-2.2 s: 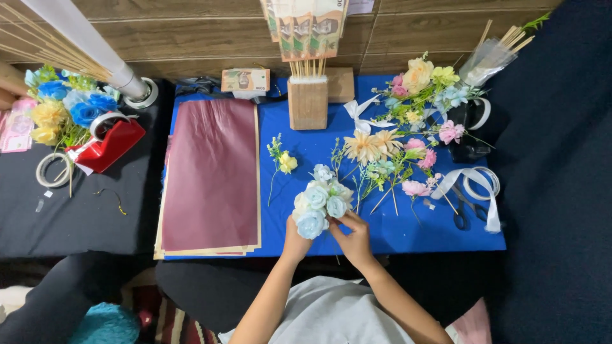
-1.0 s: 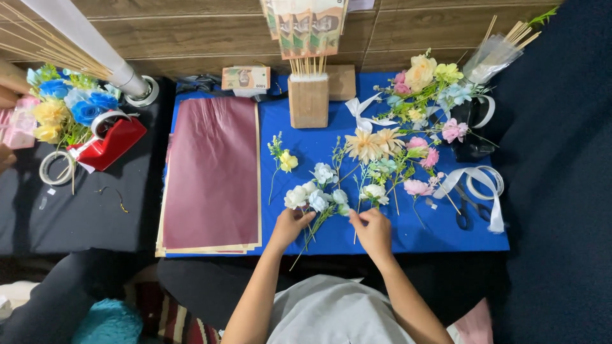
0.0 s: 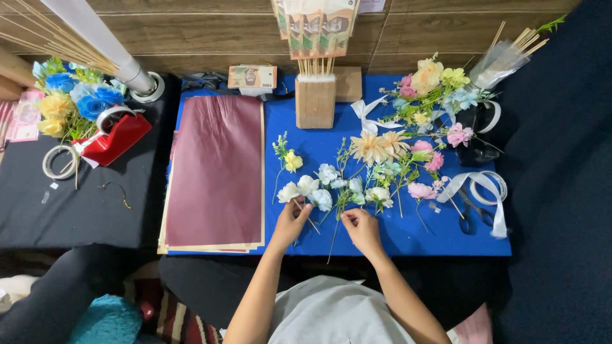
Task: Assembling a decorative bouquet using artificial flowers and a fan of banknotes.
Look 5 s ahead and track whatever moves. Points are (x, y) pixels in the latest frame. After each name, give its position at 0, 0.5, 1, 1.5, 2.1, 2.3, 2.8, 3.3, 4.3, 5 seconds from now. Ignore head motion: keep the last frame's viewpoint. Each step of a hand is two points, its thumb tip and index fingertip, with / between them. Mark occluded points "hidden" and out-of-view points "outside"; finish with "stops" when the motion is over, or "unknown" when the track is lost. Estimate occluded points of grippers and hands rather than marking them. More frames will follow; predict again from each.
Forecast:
banknote fan on brown block: (315, 44) (315, 44) (315, 44) (315, 11) (301, 82) (324, 126) (337, 133) stops
white artificial rose: (289, 192) (281, 187) (386, 202) (432, 218) (423, 204) (426, 200) (372, 181) (346, 169) (337, 172) (337, 187)
white artificial rose: (307, 184) (299, 178) (291, 180) stops
left hand: (311, 207)/(303, 200) (289, 201)/(290, 185) (341, 201)/(337, 182) (314, 87)/(296, 71) (312, 179)/(305, 164) (321, 210)/(314, 189) (330, 209)/(318, 187) stops
right hand: (341, 216)/(343, 214) (346, 212)/(344, 210) (376, 211)/(374, 207) (420, 230)/(421, 226) (410, 219)/(415, 211) (410, 215)/(416, 208) (364, 189)/(371, 179) (340, 179)/(340, 179) (339, 183)/(344, 191) (335, 193)/(345, 212)

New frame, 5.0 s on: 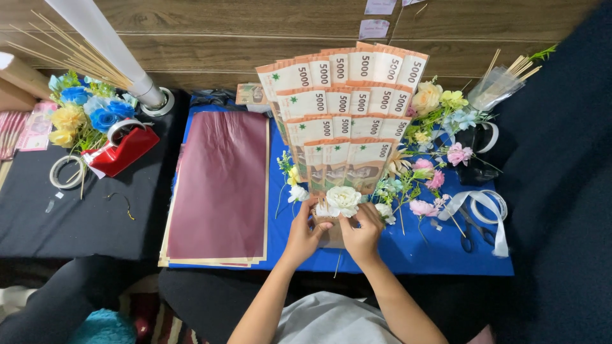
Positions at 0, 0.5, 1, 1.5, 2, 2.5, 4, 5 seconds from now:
white artificial rose: (383, 211) (383, 211) (383, 211) (396, 202) (375, 202) (370, 196) (364, 201) (363, 208)
right hand: (340, 207)/(350, 225) (341, 208)/(346, 222) (382, 228)/(391, 229) (398, 220)/(401, 222) (372, 199)/(376, 204) (367, 195)/(368, 192) (360, 203)/(361, 198) (353, 205)/(356, 204)

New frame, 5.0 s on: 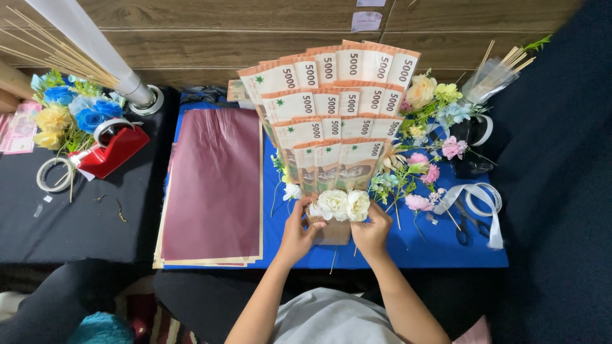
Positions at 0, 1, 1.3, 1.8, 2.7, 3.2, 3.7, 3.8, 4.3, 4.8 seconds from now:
banknote fan on brown block: (332, 146) (426, 118) (415, 121) (402, 127) (406, 135) (336, 149) (334, 150) stops
white artificial rose: (333, 204) (399, 182) (386, 187) (377, 193) (380, 201) (337, 209) stops
white artificial rose: (358, 205) (429, 193) (417, 196) (407, 200) (410, 206) (362, 209) stops
white artificial rose: (292, 191) (292, 191) (292, 191) (292, 191) (280, 188) (308, 213) stops
left hand: (329, 222)/(315, 203) (312, 223)/(304, 216) (304, 215)/(303, 214) (304, 210)/(306, 208) (282, 201)/(282, 201) (310, 198)/(310, 201) stops
right hand: (348, 202)/(351, 201) (380, 215)/(399, 200) (377, 220)/(394, 202) (369, 221)/(385, 202) (367, 227)/(381, 203) (333, 232)/(347, 203) (328, 237)/(342, 207) stops

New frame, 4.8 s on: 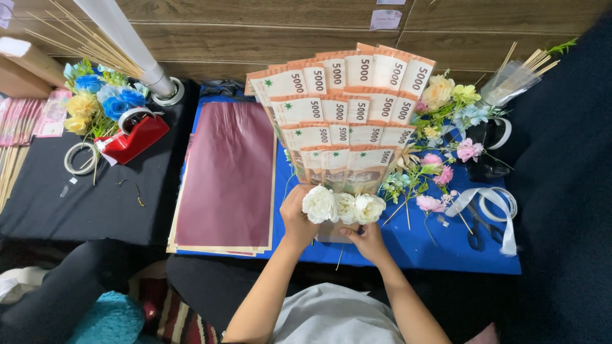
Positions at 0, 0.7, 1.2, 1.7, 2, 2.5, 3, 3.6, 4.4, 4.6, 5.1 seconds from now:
banknote fan on brown block: (342, 146) (344, 149) (345, 145) (345, 144) (347, 144) (344, 142) (345, 142) (342, 140) (310, 131) (274, 117) (262, 124)
white artificial rose: (345, 207) (342, 207) (344, 206) (342, 205) (346, 205) (342, 204) (344, 204) (343, 202) (325, 193) (300, 182) (291, 190)
white artificial rose: (369, 208) (369, 209) (370, 206) (369, 206) (371, 207) (369, 205) (371, 204) (370, 204) (352, 192) (327, 179) (317, 184)
white artificial rose: (319, 204) (315, 207) (321, 211) (320, 206) (321, 207) (315, 202) (323, 208) (322, 204) (303, 202) (279, 194) (270, 204)
left hand: (323, 188)/(322, 195) (319, 194)/(318, 204) (323, 200)/(322, 212) (322, 204)/(322, 210) (326, 205)/(321, 204) (323, 204)/(318, 197) (328, 205)/(323, 204) (325, 202)/(321, 201) (327, 214)/(318, 197) (313, 208)/(299, 188) (299, 211)/(293, 200)
right hand: (339, 230)/(354, 202) (339, 229)/(354, 201) (338, 229)/(353, 201) (339, 231)/(352, 204) (339, 230)/(353, 200) (341, 229)/(352, 202) (340, 230)/(353, 203) (339, 229)/(351, 203) (360, 215)/(365, 211) (361, 214)/(362, 215) (341, 211)/(344, 212)

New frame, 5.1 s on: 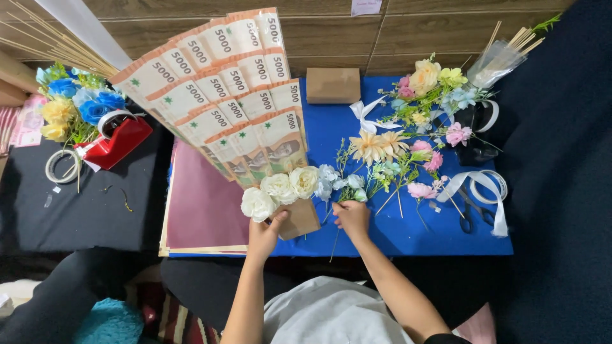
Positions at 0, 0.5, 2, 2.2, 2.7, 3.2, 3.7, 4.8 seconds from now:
banknote fan on brown block: (244, 122) (292, 124) (318, 128) (317, 127) (309, 150) (329, 145) (331, 141) (321, 132)
white artificial rose: (278, 188) (313, 189) (330, 191) (328, 190) (319, 166) (339, 172) (341, 175) (333, 172)
white artificial rose: (305, 181) (339, 185) (357, 182) (355, 183) (338, 166) (358, 174) (360, 173) (355, 169)
white artificial rose: (257, 204) (291, 202) (310, 203) (307, 202) (299, 167) (321, 175) (324, 179) (312, 181)
light blue multi-bloom flower sprig: (357, 187) (398, 197) (364, 208) (382, 207) (390, 187) (378, 179) (370, 192) (401, 188)
left hand: (288, 209)/(281, 198) (318, 210)/(306, 191) (330, 211)/(319, 192) (328, 208)/(315, 186) (311, 206)/(291, 191) (340, 220)/(337, 215) (338, 221)/(337, 216) (330, 211)/(299, 191)
right hand: (332, 206)/(336, 206) (369, 201)/(371, 203) (347, 201)/(354, 201) (350, 201)/(358, 202) (357, 202)/(354, 202) (355, 200)/(349, 201) (342, 208)/(342, 207) (365, 195)/(366, 196)

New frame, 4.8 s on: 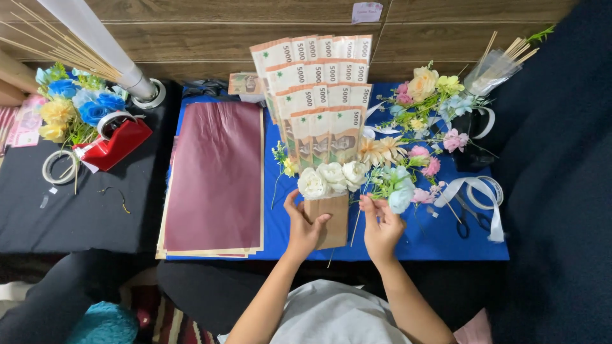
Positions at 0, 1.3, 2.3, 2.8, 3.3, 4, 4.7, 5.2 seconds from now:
light blue multi-bloom flower sprig: (401, 192) (361, 176) (358, 183) (358, 183) (352, 189) (357, 187) (346, 193) (345, 198)
left hand: (330, 214)/(299, 194) (330, 209)/(308, 178) (329, 211)/(307, 180) stops
right hand: (366, 198)/(366, 199) (348, 188)/(349, 188) (348, 196)/(348, 191) (345, 196)/(346, 195) (344, 195)/(346, 199) (344, 197)/(348, 206) (345, 192)/(348, 199) (340, 195)/(347, 195)

